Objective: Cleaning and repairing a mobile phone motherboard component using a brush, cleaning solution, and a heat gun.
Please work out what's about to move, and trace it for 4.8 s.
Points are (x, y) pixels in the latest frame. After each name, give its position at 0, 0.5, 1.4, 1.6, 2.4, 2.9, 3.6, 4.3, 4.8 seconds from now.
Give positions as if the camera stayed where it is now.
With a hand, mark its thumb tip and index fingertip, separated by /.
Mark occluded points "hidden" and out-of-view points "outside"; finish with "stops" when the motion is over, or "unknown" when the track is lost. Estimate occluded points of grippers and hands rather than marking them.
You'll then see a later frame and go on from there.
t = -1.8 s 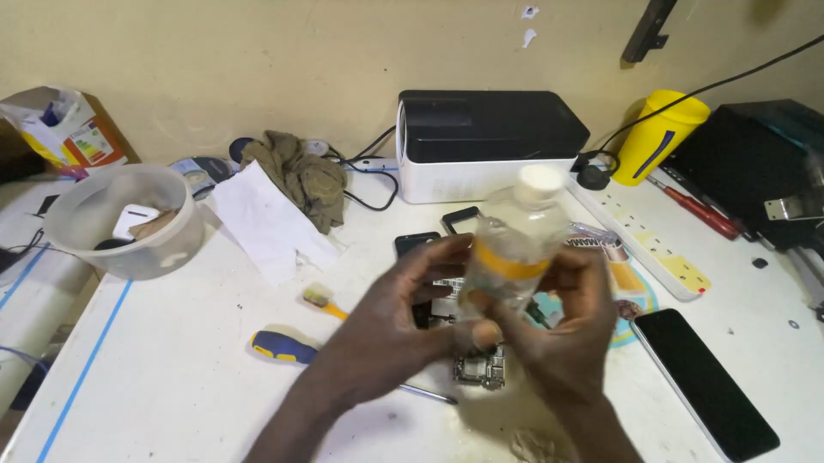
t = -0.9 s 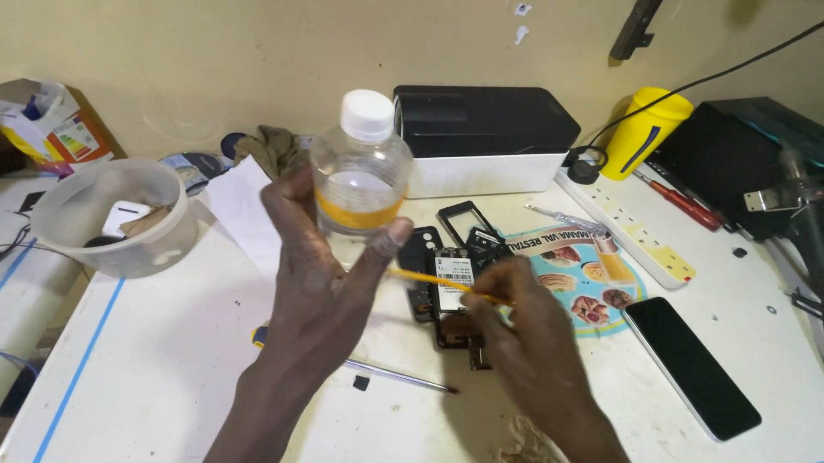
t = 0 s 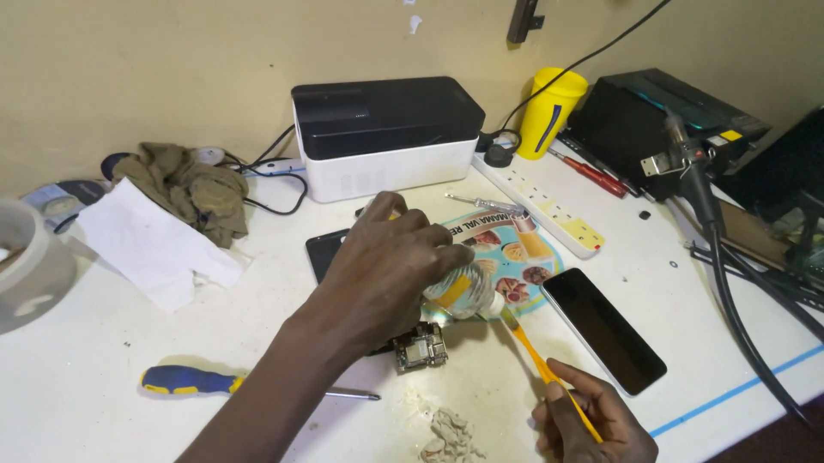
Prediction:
clear plastic bottle with white cap and orange band: (451, 283) (432, 263) (437, 263) (437, 262) (443, 269) (250, 175) (242, 230) stops
orange toothbrush: (546, 370) (528, 347) (516, 346) (514, 345) (517, 350) (528, 336) (475, 353) (415, 306) (416, 302)
small phone motherboard: (420, 347) (420, 347) (420, 347) (420, 347) (420, 347) (420, 347) (421, 346) (400, 313) (402, 312)
left hand: (417, 265)/(468, 257) (405, 249)/(437, 242) (413, 249)/(442, 242) (406, 246)/(435, 244) (409, 257)/(448, 249) (287, 192)/(235, 147) (422, 405)/(407, 319) (386, 338)/(371, 310) (387, 338)/(376, 307)
right hand: (552, 374)/(549, 362) (538, 352)/(540, 339) (528, 351)/(530, 339) (528, 352)/(531, 339) (527, 353)/(528, 339) (535, 347)/(534, 338) (494, 355)/(480, 344) (426, 300)/(439, 299) (432, 300)/(447, 300)

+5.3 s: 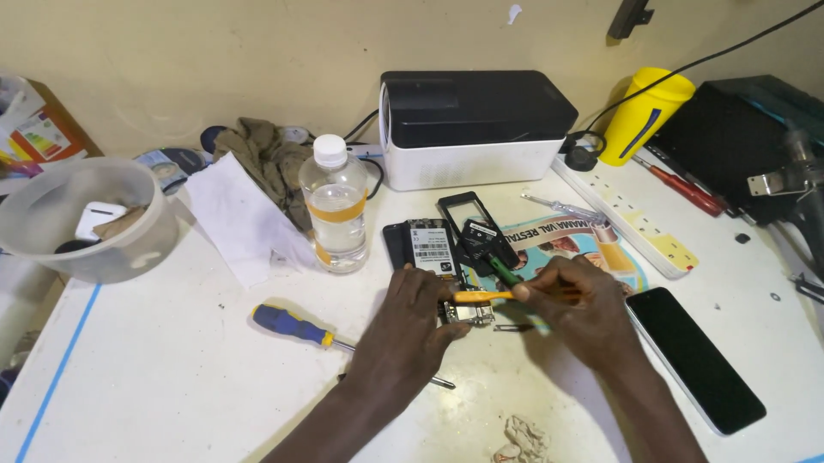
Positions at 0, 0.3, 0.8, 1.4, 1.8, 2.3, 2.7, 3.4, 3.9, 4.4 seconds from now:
orange toothbrush: (512, 295) (519, 299) (514, 300) (529, 295) (537, 311) (575, 273) (522, 297) (582, 297) (563, 333) (544, 339)
small phone motherboard: (469, 310) (473, 314) (470, 312) (473, 314) (486, 297) (495, 311) (496, 310) (516, 308) (487, 341) (483, 348)
opened phone body with white label: (433, 252) (433, 252) (433, 252) (433, 252) (439, 254) (441, 256) (442, 255) (446, 269) stops
left hand: (471, 330)/(459, 289) (474, 331)/(461, 291) (469, 335)/(459, 296) (473, 333)/(459, 294) (473, 336)/(469, 284) (491, 340)/(475, 300) (472, 321)/(466, 293) (493, 349)/(475, 312) (481, 345)/(483, 358) (484, 351)/(478, 362)
right hand: (525, 294)/(535, 298) (532, 295)/(542, 300) (527, 292)/(541, 303) (537, 288)/(547, 297) (537, 306)/(551, 311) (557, 291)/(566, 280) (498, 324)/(527, 298) (551, 330)/(556, 317) (566, 339)/(571, 335) (541, 351)/(552, 359)

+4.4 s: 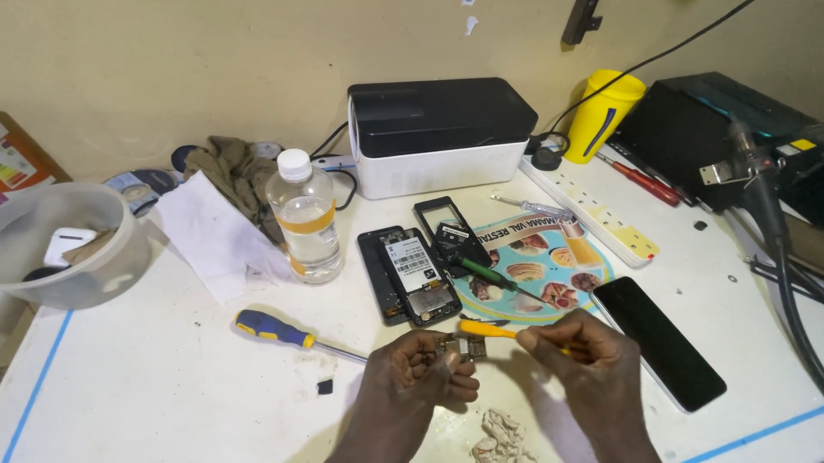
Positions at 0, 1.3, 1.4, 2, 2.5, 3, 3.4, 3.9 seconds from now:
orange toothbrush: (519, 336) (496, 360) (528, 334) (582, 376) (624, 418) (586, 428) (622, 414) (618, 405)
small phone motherboard: (461, 349) (461, 339) (461, 342) (499, 370) (518, 379) (499, 372) stops
left hand: (461, 352)/(456, 363) (456, 351)/(457, 360) (456, 348)/(455, 358) (490, 385)/(488, 342) (494, 383)/(505, 362) (477, 371)/(480, 370) (490, 378)/(483, 351) (492, 378)/(453, 334)
right hand: (517, 348)/(528, 355) (517, 359)/(523, 366) (525, 349)/(533, 359) (526, 373)/(540, 380) (537, 384)/(548, 412) (513, 384)/(516, 404) (531, 375)/(538, 401) (534, 367)/(542, 402)

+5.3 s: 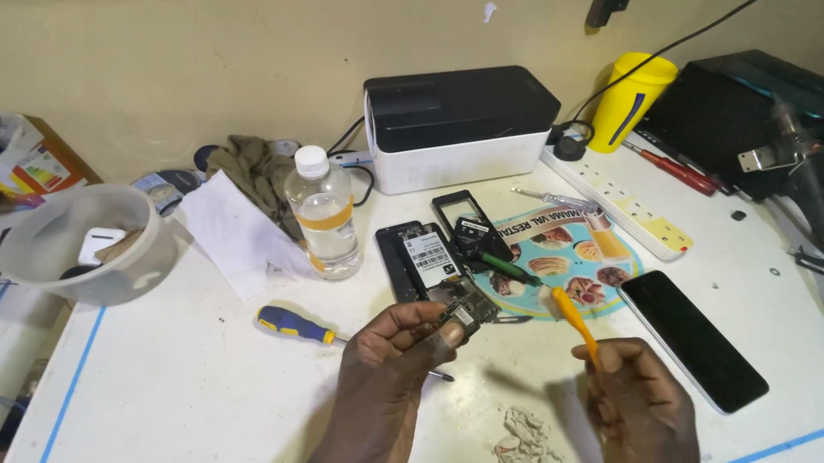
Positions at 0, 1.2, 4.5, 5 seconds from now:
clear plastic bottle with white cap and orange band: (324, 216) (324, 216) (464, 273) (332, 208)
orange toothbrush: (588, 341) (517, 364) hidden hidden
small phone motherboard: (466, 310) (436, 315) hidden hidden
left hand: (457, 335)/(440, 309) (454, 338)/(444, 288) (440, 290)/(470, 227) (373, 243)/(303, 200)
right hand: (608, 357)/(595, 360) (533, 379)/(539, 381) unknown

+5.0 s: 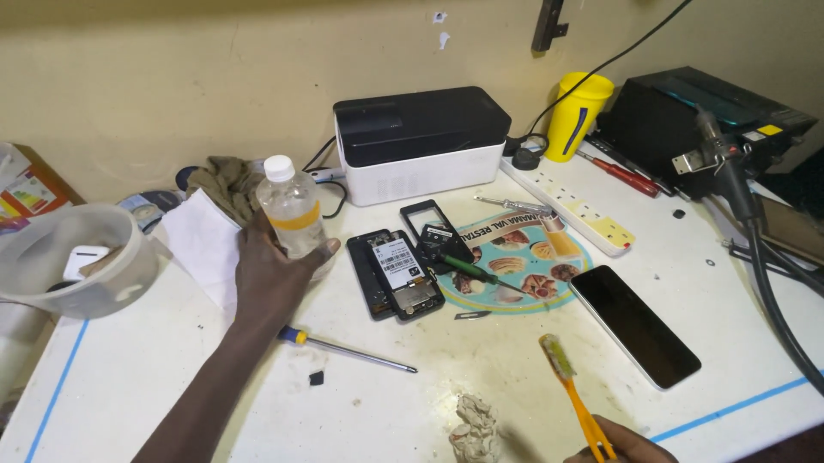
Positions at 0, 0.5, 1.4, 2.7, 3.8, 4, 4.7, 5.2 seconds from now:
orange toothbrush: hidden (556, 422) (513, 410) (492, 403) (484, 396) (487, 412) (493, 385) (496, 379)
small phone motherboard: hidden (420, 369) (431, 369) (409, 359) (432, 380) (420, 373) (424, 391) (424, 391)
left hand: (334, 247)/(270, 211) (424, 385)/(423, 330) (428, 368)/(421, 352) (412, 366)/(398, 346) (426, 377)/(416, 355) (421, 377)/(411, 352) (452, 406)/(444, 369) (452, 411)/(445, 373)

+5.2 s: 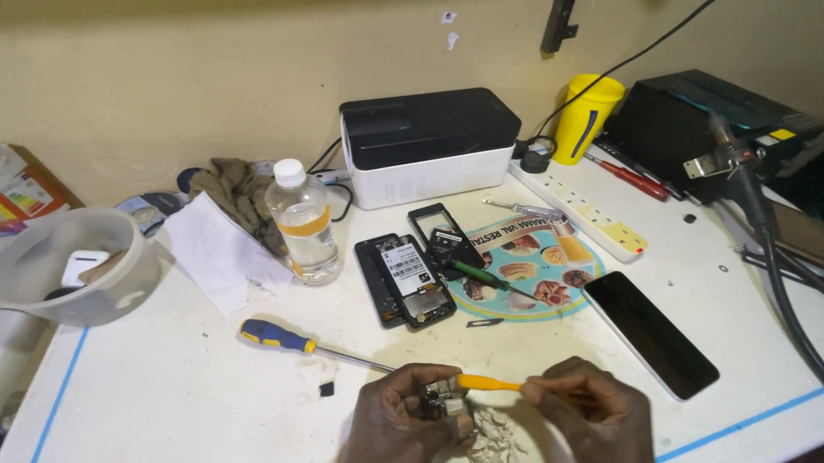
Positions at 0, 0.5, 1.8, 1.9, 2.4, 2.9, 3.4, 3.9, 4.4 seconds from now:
orange toothbrush: (518, 387) (484, 403) (550, 376) (551, 381) (541, 387) (541, 316) (532, 326) (530, 357) (526, 314)
small phone motherboard: (444, 399) (444, 396) (478, 410) (476, 415) (469, 418) (464, 370) (470, 369) (458, 361) hidden
left hand: (474, 420)/(465, 380) (475, 422)/(465, 383) (452, 371)/(469, 374) (459, 378)/(468, 386) (461, 381)/(462, 393) (454, 373)/(457, 371) (456, 380)/(461, 358) (460, 381)/(436, 326) unknown
right hand: (514, 394)/(521, 391) (497, 396)/(505, 399) (510, 402)/(509, 398) (508, 404)/(506, 400) (502, 407)/(500, 402) (535, 333)/(535, 322) (545, 342)/(542, 322) (537, 361)/(544, 355) (730, 184)/(746, 173)

